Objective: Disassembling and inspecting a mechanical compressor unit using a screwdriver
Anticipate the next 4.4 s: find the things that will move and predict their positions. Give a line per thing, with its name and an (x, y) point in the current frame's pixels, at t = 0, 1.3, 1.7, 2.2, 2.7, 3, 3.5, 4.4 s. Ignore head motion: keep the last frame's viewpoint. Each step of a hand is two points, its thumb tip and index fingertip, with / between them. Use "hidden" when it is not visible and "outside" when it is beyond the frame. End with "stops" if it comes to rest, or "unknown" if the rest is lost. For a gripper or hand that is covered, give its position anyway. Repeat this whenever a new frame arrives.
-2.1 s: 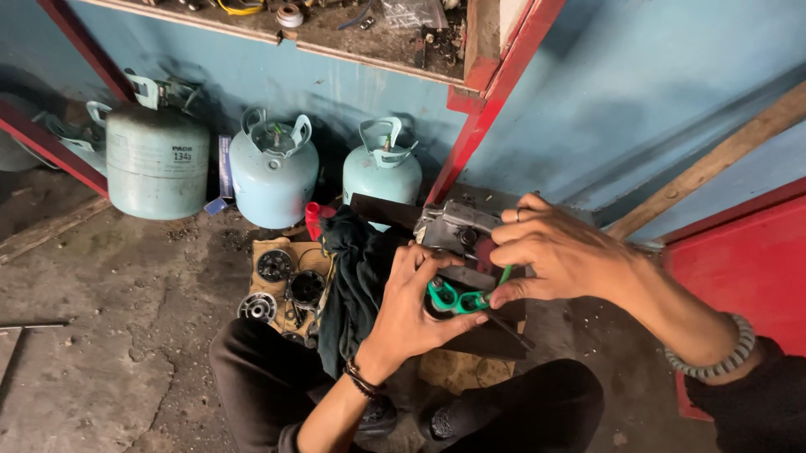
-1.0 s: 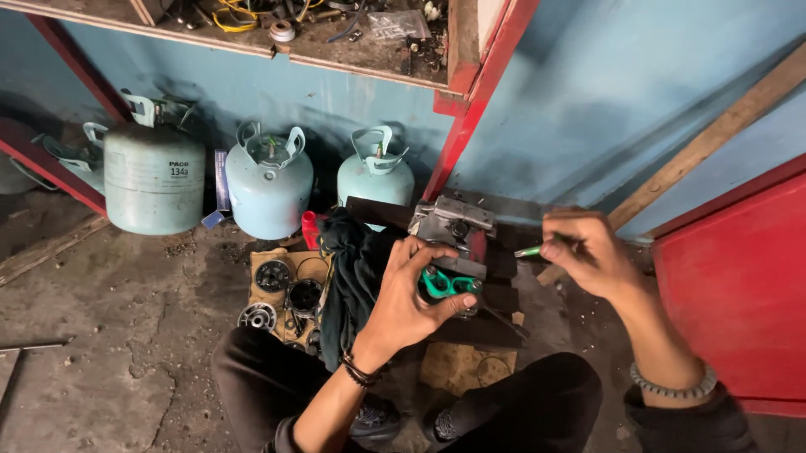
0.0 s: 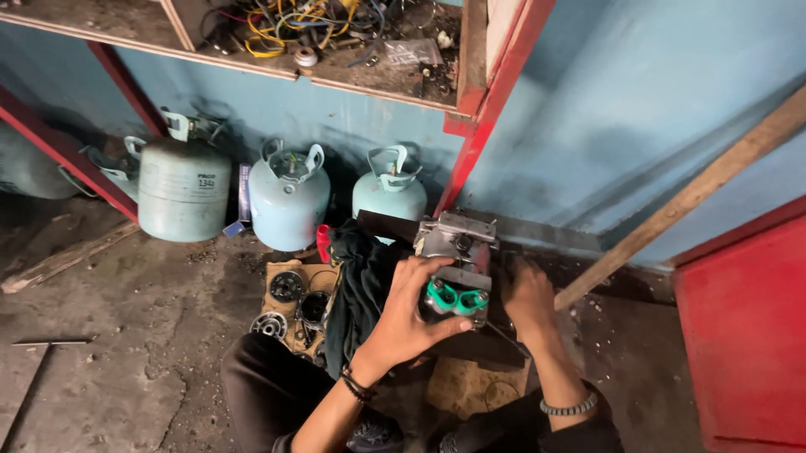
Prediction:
dark cloth rag: (358, 289) (358, 289) (358, 289) (358, 289) (358, 289) (358, 289) (385, 313) (401, 322)
left hand: (472, 330)/(453, 261) (435, 322)/(412, 279) (449, 326)/(425, 236) (453, 325)/(413, 263) (452, 319)/(408, 258) (447, 321)/(411, 260) (376, 292)/(376, 277) (398, 301)/(401, 289)
right hand: (504, 276)/(511, 270) (442, 338)/(489, 284) (446, 325)/(492, 255) (446, 322)/(492, 257) (441, 319)/(470, 268) (442, 321)/(479, 261) (438, 327)/(480, 261) (438, 326)/(481, 261)

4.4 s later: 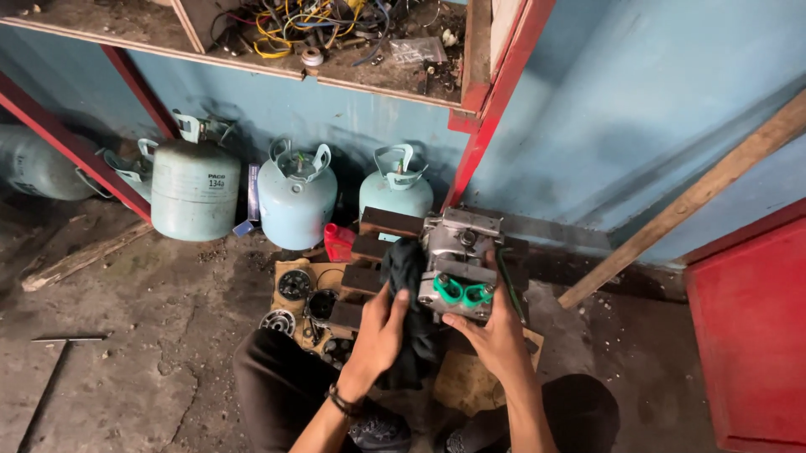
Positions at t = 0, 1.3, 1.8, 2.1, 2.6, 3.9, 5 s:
dark cloth rag: (408, 315) (370, 306) (391, 343) stops
left hand: (405, 295)/(409, 283) (346, 261)/(350, 272) (408, 294)/(417, 241) (435, 309)/(426, 255) (431, 314)/(428, 254) (449, 247)/(432, 267) (461, 294)/(452, 230)
right hand: (445, 320)/(487, 255) (453, 320)/(495, 256) (469, 324)/(484, 290) (473, 321)/(493, 287) (470, 322)/(492, 287) (468, 252)/(467, 259) (472, 299)/(491, 237)

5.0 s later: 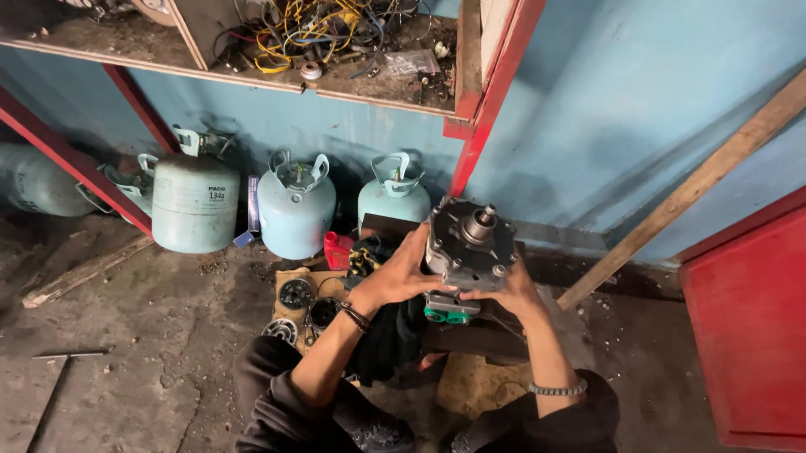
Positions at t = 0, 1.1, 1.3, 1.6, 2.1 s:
left hand: (456, 292)/(446, 231) (387, 276)/(394, 265) (426, 301)/(430, 226) (431, 296)/(439, 236) (418, 289)/(414, 224)
right hand: (468, 300)/(485, 238) (464, 300)/(482, 248) (472, 302)/(489, 251) (458, 304)/(479, 261) (439, 299)/(481, 238)

